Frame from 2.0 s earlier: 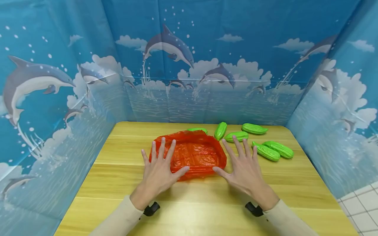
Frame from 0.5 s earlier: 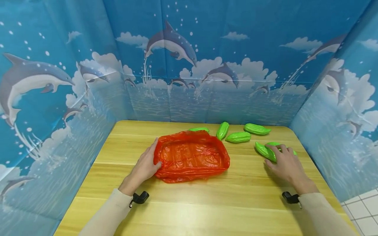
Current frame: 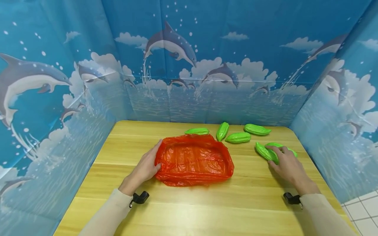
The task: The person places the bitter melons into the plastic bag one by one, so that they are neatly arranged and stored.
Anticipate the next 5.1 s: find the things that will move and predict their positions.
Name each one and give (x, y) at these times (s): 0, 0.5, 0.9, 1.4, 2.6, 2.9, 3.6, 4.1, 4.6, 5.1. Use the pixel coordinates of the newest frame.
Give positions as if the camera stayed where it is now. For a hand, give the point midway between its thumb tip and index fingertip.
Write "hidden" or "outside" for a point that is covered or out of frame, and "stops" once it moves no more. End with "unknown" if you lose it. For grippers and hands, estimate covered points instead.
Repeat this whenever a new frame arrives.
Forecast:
red plastic bag: (194, 161) (196, 163) (197, 163) (198, 163) (199, 165) (200, 165) (203, 165) stops
green bitter melon: (266, 153) (265, 152) (261, 150) (252, 145) (207, 144) (199, 146) (187, 159) (178, 161) (180, 162) (183, 163)
left hand: (166, 151) (169, 152) (170, 153) (171, 153) (174, 158) (174, 155) (178, 157) (178, 159) unknown
right hand: (273, 154) (270, 153) (266, 151) (255, 145) (210, 139) (202, 142) (188, 154) (184, 157) (187, 158) (195, 153)

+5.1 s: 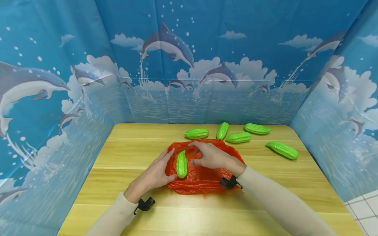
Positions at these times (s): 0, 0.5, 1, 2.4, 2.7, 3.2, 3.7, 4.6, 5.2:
right hand: (195, 155) (208, 143) (226, 135) (241, 137) (241, 138) (242, 137) (242, 136) (241, 133) (235, 134)

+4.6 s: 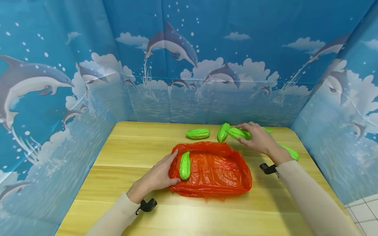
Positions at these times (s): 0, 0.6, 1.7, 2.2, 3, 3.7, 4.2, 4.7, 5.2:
green bitter melon: (238, 134) (235, 136) (222, 146) (214, 152) (206, 159) (201, 163) (199, 164) (196, 166) (196, 166)
right hand: (242, 133) (237, 135) (222, 140) (215, 146) (207, 153) (203, 156) stops

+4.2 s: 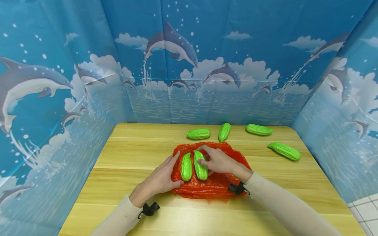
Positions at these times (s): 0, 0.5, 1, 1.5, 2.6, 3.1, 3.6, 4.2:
right hand: (202, 157) (202, 159) (203, 158) (204, 157) (207, 137) (208, 128) (207, 125) (203, 127)

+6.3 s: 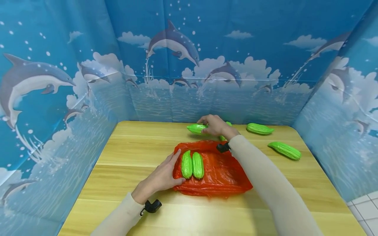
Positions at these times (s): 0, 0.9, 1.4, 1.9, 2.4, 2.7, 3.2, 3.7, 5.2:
green bitter melon: (198, 129) (203, 130) (204, 130) (204, 132) (205, 137) (206, 140) (206, 143) (205, 146) (212, 155)
right hand: (205, 128) (210, 129) (210, 129) (211, 132) (212, 137) (212, 139) (213, 143) (212, 146) (218, 154)

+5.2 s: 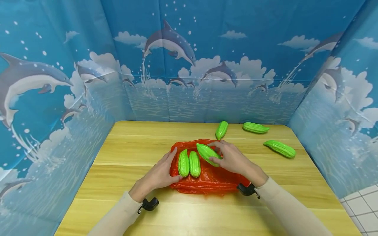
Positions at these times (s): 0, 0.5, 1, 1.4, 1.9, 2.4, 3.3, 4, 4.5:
green bitter melon: (208, 154) (209, 157) (209, 159) (209, 159) (208, 161) (206, 164) stops
right hand: (214, 153) (214, 154) (214, 156) (215, 156) (214, 157) (214, 159) (218, 155) (223, 143) (231, 129)

